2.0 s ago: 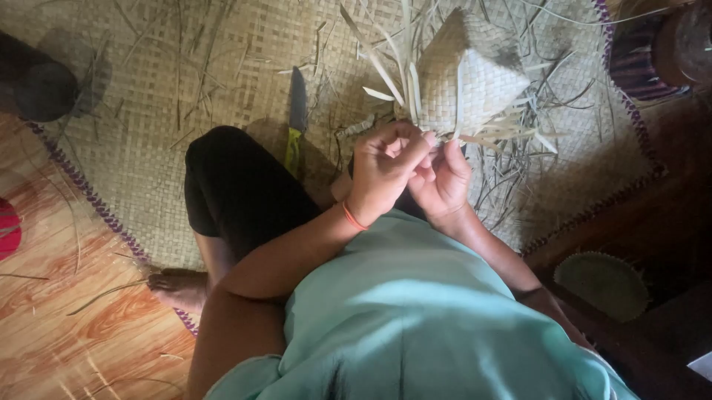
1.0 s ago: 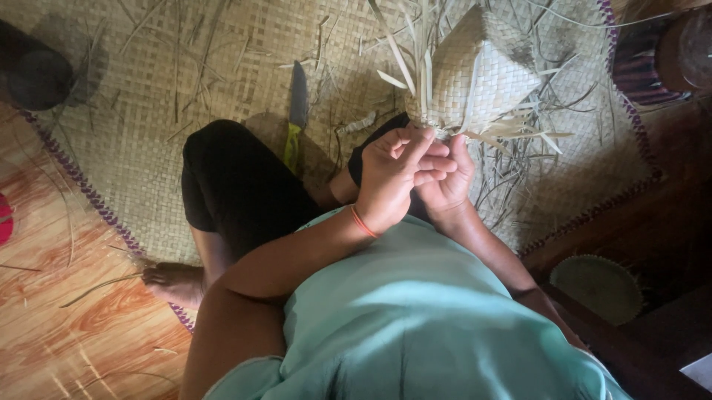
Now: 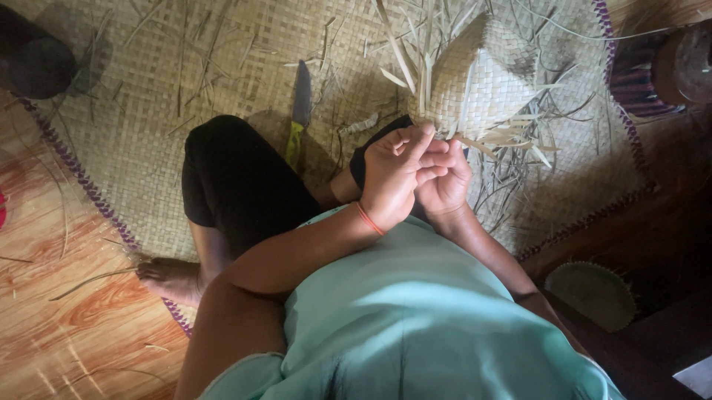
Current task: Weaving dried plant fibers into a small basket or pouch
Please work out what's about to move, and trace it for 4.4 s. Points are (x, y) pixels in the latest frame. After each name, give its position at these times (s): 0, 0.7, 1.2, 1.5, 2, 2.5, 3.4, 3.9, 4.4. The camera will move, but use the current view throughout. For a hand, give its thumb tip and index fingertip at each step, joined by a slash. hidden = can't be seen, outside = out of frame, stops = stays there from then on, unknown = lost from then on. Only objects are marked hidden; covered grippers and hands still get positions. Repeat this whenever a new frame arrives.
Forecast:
small woven fiber basket: (476, 82) (474, 81) (476, 82) (474, 82) (473, 83) (472, 90) (456, 102) (444, 107) (449, 106)
left hand: (430, 126)/(429, 140) (439, 129)/(438, 137) (434, 133)/(436, 141) (433, 134)/(436, 142) (434, 133)/(436, 142) (430, 119)/(428, 118) (426, 119)/(414, 120) (409, 104)/(399, 107) (430, 123)/(415, 126)
right hand: (458, 140)/(429, 145) (468, 134)/(449, 147) (464, 136)/(448, 146) (465, 136)/(450, 148) (466, 135)/(449, 146) (460, 142)/(445, 143) (435, 139)/(446, 137) (440, 149)/(443, 135) (458, 150)/(457, 151)

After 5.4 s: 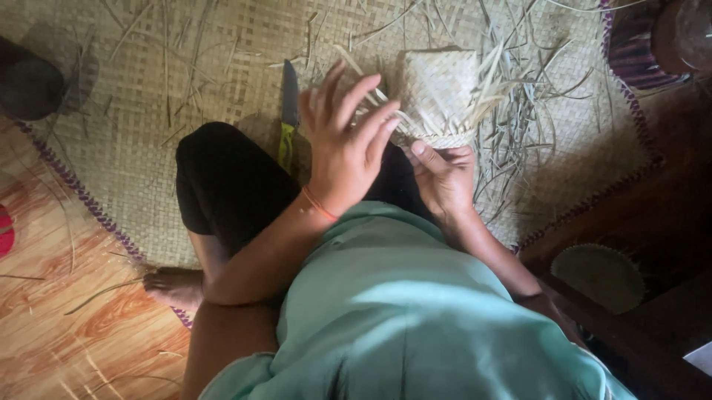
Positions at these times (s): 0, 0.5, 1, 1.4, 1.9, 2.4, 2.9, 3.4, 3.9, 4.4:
small woven fiber basket: (438, 98) (434, 104) (437, 99) (445, 97) (437, 92) (441, 82) (459, 87) (460, 89) (475, 94) (471, 94)
left hand: (400, 116)/(395, 102) (420, 120)/(413, 121) (406, 114)/(404, 117) (407, 112)/(408, 111) (410, 129)/(396, 93) (406, 134)/(413, 123) (424, 138)/(429, 128) (427, 137)/(427, 135) (427, 137)/(426, 139) (426, 138)/(420, 140)
right hand: (419, 148)/(426, 124) (431, 138)/(428, 153) (423, 142)/(425, 141) (425, 143)/(427, 143) (425, 140)/(418, 139) (433, 132)/(431, 137) (431, 145)/(425, 162) (425, 142)/(426, 149) stops

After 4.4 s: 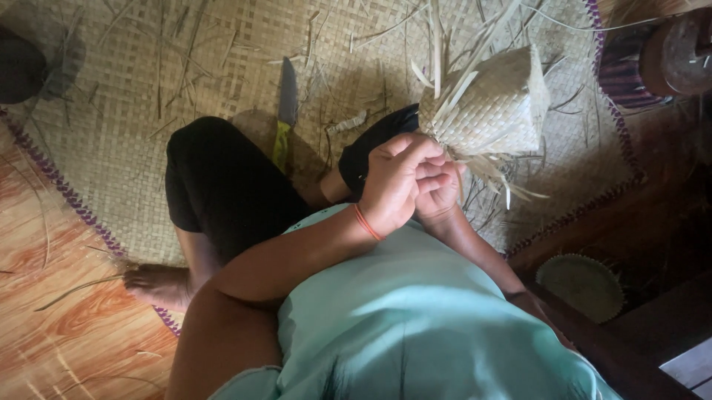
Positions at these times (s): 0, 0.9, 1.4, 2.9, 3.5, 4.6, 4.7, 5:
small woven fiber basket: (487, 107) (486, 99) (487, 102) (468, 98) stops
left hand: (442, 147)/(436, 149) (445, 139)/(441, 146) (439, 137)/(438, 146) (429, 147)/(427, 141) (429, 149)/(428, 145) (431, 150)/(426, 144) (431, 147)/(428, 142) (427, 140)/(427, 135)

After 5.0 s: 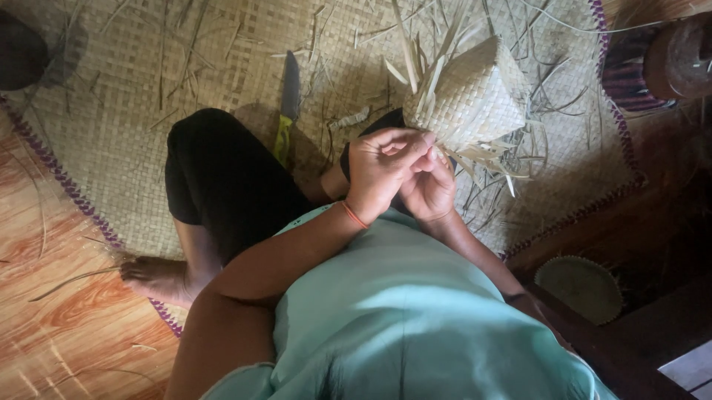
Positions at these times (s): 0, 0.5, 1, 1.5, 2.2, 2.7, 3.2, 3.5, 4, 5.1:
small woven fiber basket: (467, 98) (466, 95) (455, 93) (349, 59) (284, 103) (373, 65) (440, 102) (455, 104) (449, 139) (442, 122)
small thin metal weaving tool: hidden hidden hidden hidden hidden hidden hidden hidden (457, 160) (451, 141)
left hand: (427, 136)/(426, 131) (406, 129)/(413, 134) (424, 125)/(421, 118) (312, 74)/(312, 74) (239, 110)/(235, 111) (337, 51)/(338, 54) (420, 90)/(423, 91) (433, 93)/(433, 92) (430, 111)/(435, 109) (430, 119)/(436, 119)
right hand: (431, 146)/(427, 159) (435, 149)/(436, 157) (431, 135)/(410, 134) (470, 133)/(469, 131) (431, 144)/(428, 126) (479, 107)/(482, 104) (440, 114)/(445, 106) (454, 119)/(465, 107) (458, 171)/(459, 160) (467, 153)/(458, 143)

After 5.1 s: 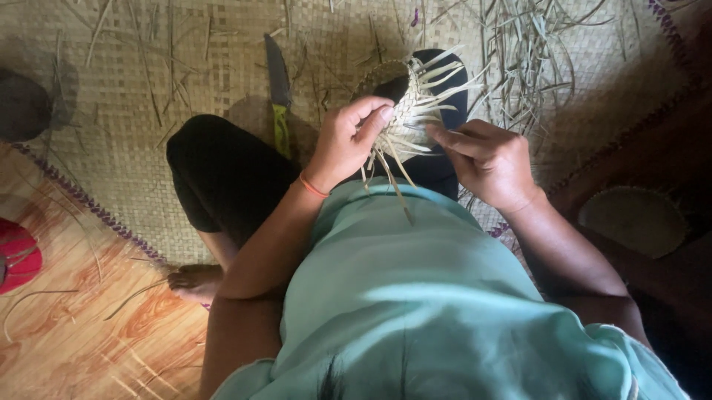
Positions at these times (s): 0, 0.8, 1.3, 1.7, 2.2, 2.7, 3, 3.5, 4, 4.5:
small woven fiber basket: (405, 111) (403, 113) (403, 109) (401, 115) (405, 113) (408, 115) (407, 115) (400, 122) (406, 140) (395, 142)
small thin metal weaving tool: (423, 130) (414, 129) (411, 131) (405, 127) (405, 128) (403, 128) (404, 132) (404, 126) (421, 137) (411, 141)
left hand: (388, 112)/(397, 108) (387, 115)/(398, 109) (391, 115)/(400, 110) (382, 110)/(391, 106) (384, 111)/(392, 106) (377, 107)/(380, 101) (384, 115)/(387, 106) (382, 112)/(386, 105) (394, 124)/(401, 119) (381, 138)/(394, 126)
right hand: (447, 138)/(430, 132) (447, 140)/(427, 138) (449, 145)/(424, 136) (431, 138)/(414, 131) (441, 145)/(422, 138) (428, 142)/(408, 130) (440, 147)/(416, 136) (439, 132)/(415, 129) (438, 137)/(419, 138) (423, 149)/(412, 146)

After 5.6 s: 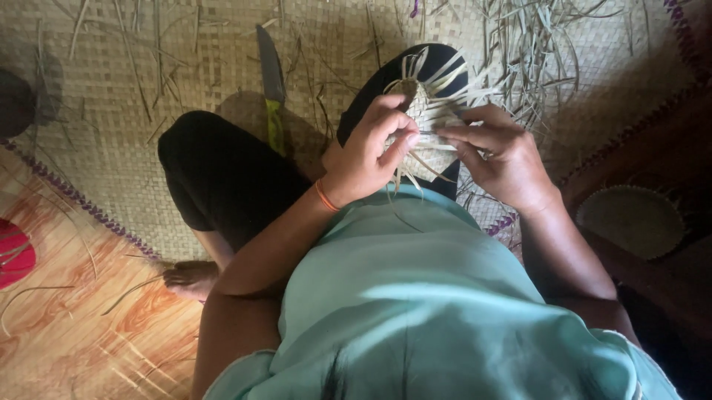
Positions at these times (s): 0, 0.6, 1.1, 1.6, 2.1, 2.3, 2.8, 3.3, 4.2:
left hand: (416, 133)/(415, 130) (422, 137)/(420, 136) (417, 139)/(416, 138) (410, 144)/(418, 132) (415, 145)/(424, 138) (416, 140)/(424, 133) (413, 150)/(419, 141) (406, 141)/(408, 142) (407, 146)/(411, 142)
right hand: (453, 139)/(441, 131) (431, 150)/(435, 136) (439, 139)/(430, 133) (441, 139)/(438, 131) (449, 146)/(444, 139) (440, 140)/(434, 133) (447, 149)/(440, 142) (440, 152)/(436, 146) (439, 152)/(432, 144)

